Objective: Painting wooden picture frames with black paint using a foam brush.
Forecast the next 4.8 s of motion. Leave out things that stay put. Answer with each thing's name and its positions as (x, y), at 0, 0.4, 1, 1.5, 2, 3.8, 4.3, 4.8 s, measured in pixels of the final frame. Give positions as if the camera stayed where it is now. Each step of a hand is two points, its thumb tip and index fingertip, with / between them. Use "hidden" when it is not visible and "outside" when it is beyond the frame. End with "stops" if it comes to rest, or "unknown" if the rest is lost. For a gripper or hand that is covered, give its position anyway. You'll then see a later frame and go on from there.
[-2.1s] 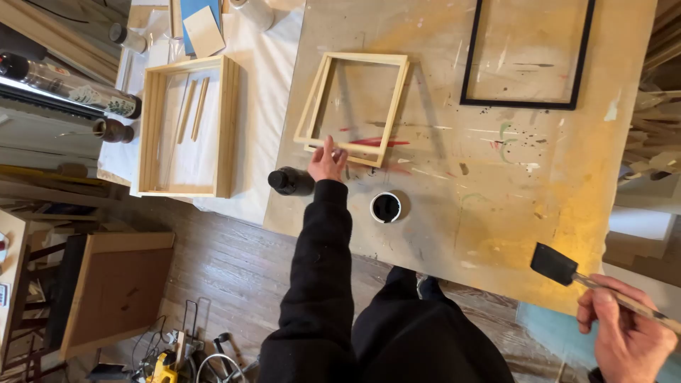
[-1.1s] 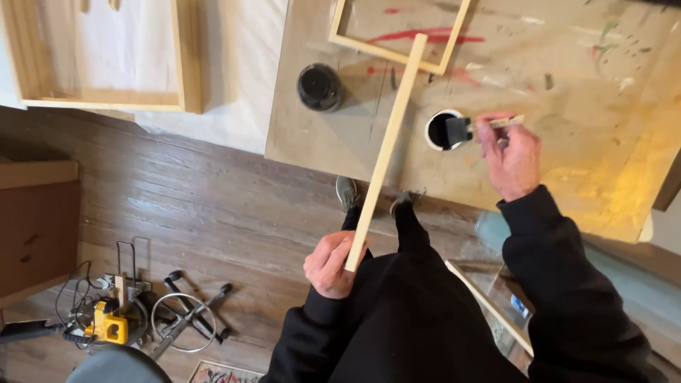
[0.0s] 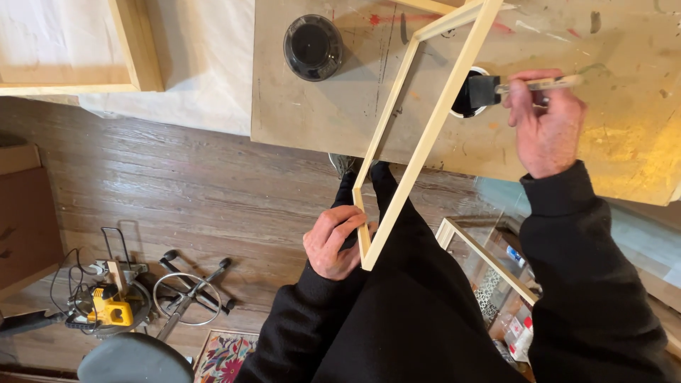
unpainted wooden picture frame: (415, 122) (412, 123) (409, 120) (403, 118) (389, 123) outside outside (421, 196)
foam brush with wooden handle: (521, 86) (523, 93) (523, 104) (534, 120) (415, 157) hidden (567, 255) (450, 228)
left hand: (376, 226)/(361, 216) (372, 224)/(360, 213) (369, 230)/(358, 211) (366, 230)/(353, 209) (357, 232)/(345, 215) outside outside (351, 291)/(340, 286)
right hand: (513, 82)/(512, 88) (521, 86)/(518, 94) (520, 97)/(518, 105) (531, 117)/(527, 120) (408, 162)/(406, 156) unknown

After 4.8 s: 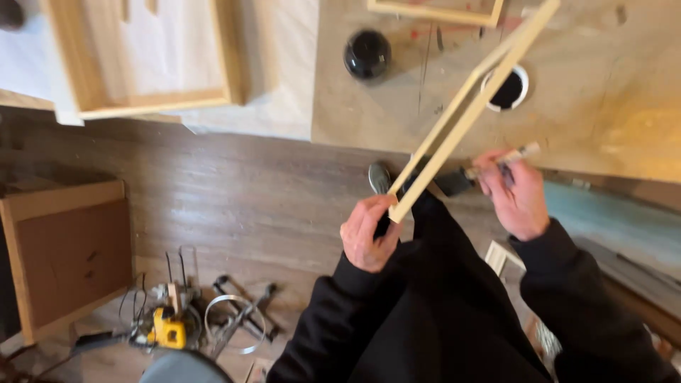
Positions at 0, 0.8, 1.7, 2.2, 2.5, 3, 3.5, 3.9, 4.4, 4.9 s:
unpainted wooden picture frame: (460, 119) (444, 96) (441, 99) (441, 99) (440, 99) (442, 98) (444, 98) (447, 98) stops
foam brush with wooden handle: (487, 168) (436, 148) (425, 155) (430, 154) (427, 150) (429, 147) (460, 100) (452, 109) (475, 74) (475, 82)
left hand: (398, 215)/(390, 202) (407, 198)/(390, 182) (402, 197)/(389, 180) (401, 196)/(388, 179) (400, 192)/(389, 177) (400, 193)/(388, 177) (403, 192)/(391, 177) stops
right hand: (486, 163)/(480, 165) (436, 150)/(432, 144) (421, 152)/(423, 149) (427, 153)/(428, 148) (421, 153)/(423, 147) (426, 148)/(426, 143) (456, 105)/(455, 102) (454, 108)/(450, 107) (477, 74)/(476, 77) (472, 95)/(473, 76)

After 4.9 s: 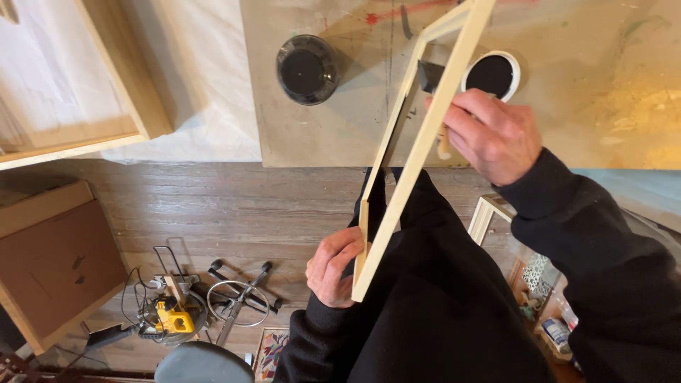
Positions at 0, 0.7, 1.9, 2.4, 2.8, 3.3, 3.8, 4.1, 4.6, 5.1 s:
unpainted wooden picture frame: (411, 132) (410, 134) (406, 136) (406, 139) (421, 126) (413, 172) (428, 141) (422, 133) (420, 122) (410, 111)
foam brush with wooden handle: (436, 106) (433, 92) (427, 120) (445, 181) (537, 158) (504, 150) (456, 137) (433, 138) (425, 125) (437, 81)
left hand: (372, 251)/(357, 239) (372, 253)/(357, 241) (369, 254)/(355, 238) (368, 256)/(358, 241) (385, 293)/(384, 275) (391, 271)/(400, 214) (417, 189)/(415, 120) (409, 166)/(399, 104) (415, 153)/(408, 93) (409, 155)/(402, 89)
right hand: (435, 121)/(433, 101) (433, 111)/(431, 93) (434, 132)/(427, 121) (455, 183)/(436, 178) (524, 150)/(532, 148) (489, 155)/(490, 142) (450, 142)/(447, 134) (427, 143)/(426, 138) (419, 140)/(422, 127) (431, 94)/(429, 82)

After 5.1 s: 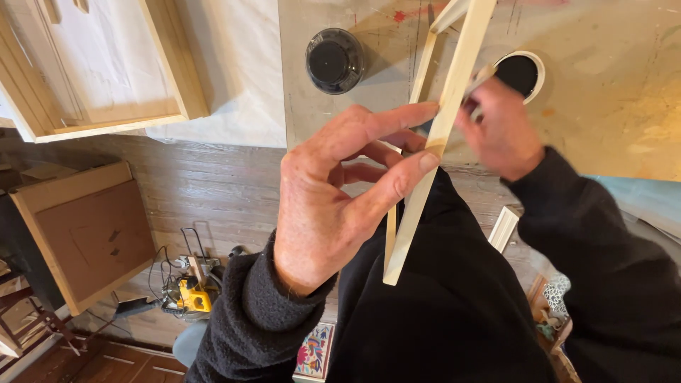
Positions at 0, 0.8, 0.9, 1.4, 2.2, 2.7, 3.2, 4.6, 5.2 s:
unpainted wooden picture frame: (432, 128) (427, 124) (427, 124) (423, 122) (418, 119) (416, 122) (413, 122) (418, 143) (435, 137)
foam brush with wooden handle: (460, 96) (445, 78) (445, 76) (440, 83) (431, 100) (428, 132) (419, 172) outside outside
left hand: (428, 166)/(426, 107) (425, 169)/(425, 111) (424, 170)/(425, 111) (421, 167)/(423, 109) (420, 164)/(418, 104) (419, 165)/(418, 105) (419, 163)/(417, 103) (414, 179)/(406, 150) (390, 217)/(391, 206)
right hand: (453, 107)/(452, 96) (449, 112)/(437, 85) (449, 111)/(436, 85) (445, 118)/(431, 91) (445, 140)/(429, 117) (448, 166)/(430, 148) (450, 189)/(425, 177) (507, 28)/outside (515, 35)/outside

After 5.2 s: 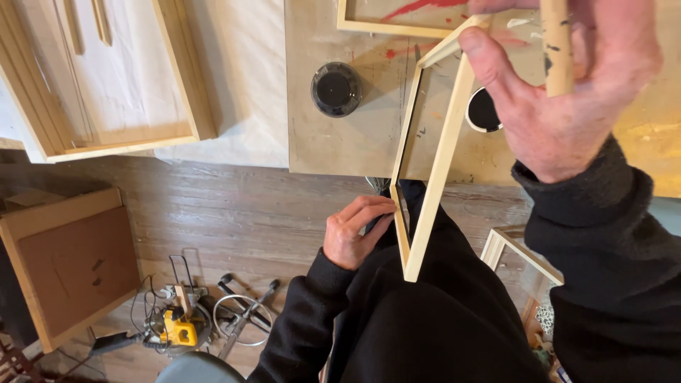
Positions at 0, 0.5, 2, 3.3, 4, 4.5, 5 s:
unpainted wooden picture frame: (428, 138) (430, 132) (402, 148) (405, 136) stops
foam brush with wooden handle: (555, 19) outside (420, 169) (440, 109) (430, 120) (465, 67) (462, 68)
left hand: (389, 218)/(390, 206) (391, 251)/(391, 233) (392, 204)/(391, 182) (388, 197)/(388, 179) stops
right hand: (488, 48)/(515, 10) outside (413, 184)/(418, 173) (427, 124)/(426, 116) (430, 122)/(429, 112) (449, 86)/(452, 84) (450, 77)/(451, 75)

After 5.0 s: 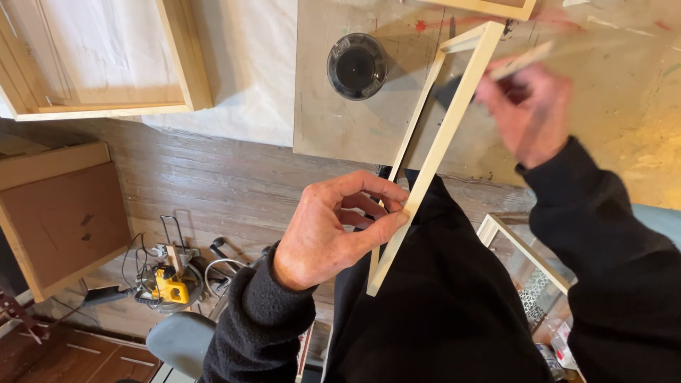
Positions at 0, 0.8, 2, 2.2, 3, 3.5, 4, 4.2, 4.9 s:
unpainted wooden picture frame: (426, 149) (427, 146) (422, 149) (423, 147) (419, 157) (415, 176) (426, 159) (434, 143) (458, 178)
foam brush with wooden handle: (492, 73) (450, 97) (444, 105) (427, 167) (590, 94) (470, 117) (608, 146) outside (485, 154)
left hand: (398, 219)/(398, 201) (401, 219)/(402, 198) (401, 217)/(401, 197) (400, 216)/(400, 198) (398, 221)/(396, 203) (357, 236)/(359, 225) (379, 260)/(381, 252) (380, 286)/(383, 273) (420, 250)/(426, 226)
right hand: (477, 82)/(478, 79) (444, 107)/(447, 93) (448, 126)/(439, 107) (451, 161)/(426, 147) (527, 130)/(595, 51) (427, 151)/(465, 109) (523, 157)/(610, 115) outside (472, 161)/(474, 153)

